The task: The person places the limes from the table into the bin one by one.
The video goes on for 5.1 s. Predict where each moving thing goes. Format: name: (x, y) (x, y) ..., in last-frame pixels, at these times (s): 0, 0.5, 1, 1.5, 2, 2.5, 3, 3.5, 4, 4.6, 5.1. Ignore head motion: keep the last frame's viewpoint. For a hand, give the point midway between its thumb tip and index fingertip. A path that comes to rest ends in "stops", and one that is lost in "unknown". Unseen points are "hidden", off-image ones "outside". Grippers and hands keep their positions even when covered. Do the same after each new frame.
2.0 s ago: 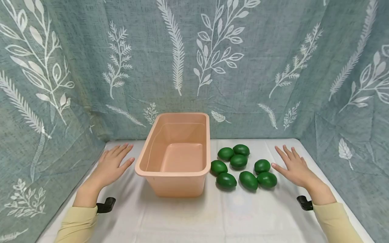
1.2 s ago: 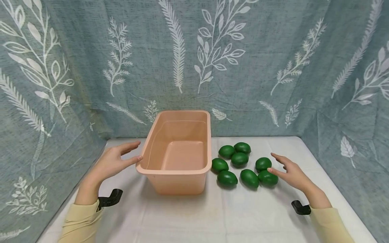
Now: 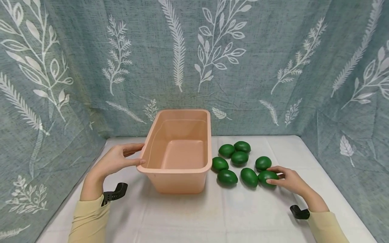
green lime: (268, 178) (267, 171) (252, 151) (237, 138) (220, 129) (200, 128) (186, 137) (166, 166) hidden hidden hidden
right hand: (257, 173) (256, 166) (242, 147) (227, 135) (210, 126) (190, 125) (179, 126) (200, 126) (224, 140) (241, 160) (241, 168)

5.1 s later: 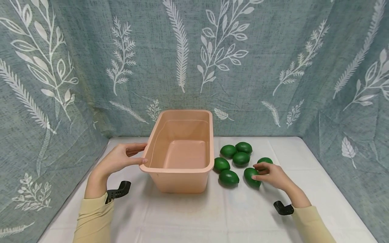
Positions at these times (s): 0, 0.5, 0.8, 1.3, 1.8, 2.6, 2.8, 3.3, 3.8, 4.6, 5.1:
green lime: (252, 178) (252, 178) (250, 177) (244, 158) (233, 143) (212, 131) (207, 131) (194, 130) (190, 161) stops
right hand: (243, 169) (241, 171) (239, 170) (235, 153) (223, 138) (203, 127) (198, 127) (186, 126) (200, 125) (235, 140) (247, 147)

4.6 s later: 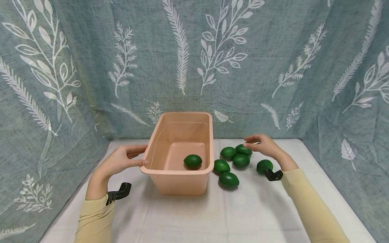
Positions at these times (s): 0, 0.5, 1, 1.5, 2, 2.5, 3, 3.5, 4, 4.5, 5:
green lime: (264, 167) (264, 167) (264, 167) (263, 167) (261, 165) (260, 161) (251, 142) (233, 128) (212, 122) (197, 125) (192, 169)
right hand: (235, 141) (247, 149) (254, 158) (254, 162) (249, 161) (248, 156) (240, 139) (222, 126) (201, 121) (186, 123) (187, 123)

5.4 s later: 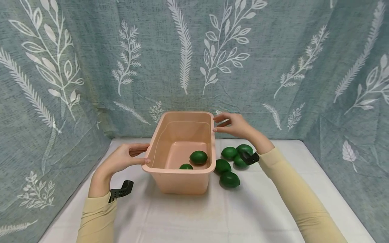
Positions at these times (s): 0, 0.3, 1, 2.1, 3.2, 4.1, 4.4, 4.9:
green lime: (230, 180) (230, 180) (230, 180) (229, 179) (227, 181) (231, 150) (226, 137) (208, 130)
right hand: (205, 125) (215, 133) (226, 155) (223, 175) (220, 176) (225, 147) (219, 135) (201, 127)

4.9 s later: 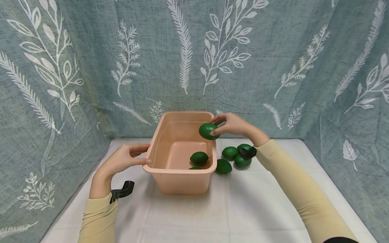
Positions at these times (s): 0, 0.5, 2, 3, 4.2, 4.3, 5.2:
green lime: (209, 131) (172, 160) stops
green lime: (224, 167) (224, 167) (224, 167) (223, 167) (233, 162) (234, 160) (234, 136)
right hand: (202, 128) (189, 125) (219, 150) (212, 163) (223, 158) (224, 156) (223, 134)

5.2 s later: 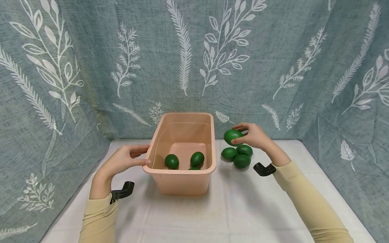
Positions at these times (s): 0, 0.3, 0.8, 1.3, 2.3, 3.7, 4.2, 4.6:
green lime: (233, 137) (227, 131) (212, 127) (197, 131) (179, 167) stops
right hand: (223, 134) (216, 128) (202, 125) (186, 128) (215, 132) (234, 156) (230, 158) (231, 159)

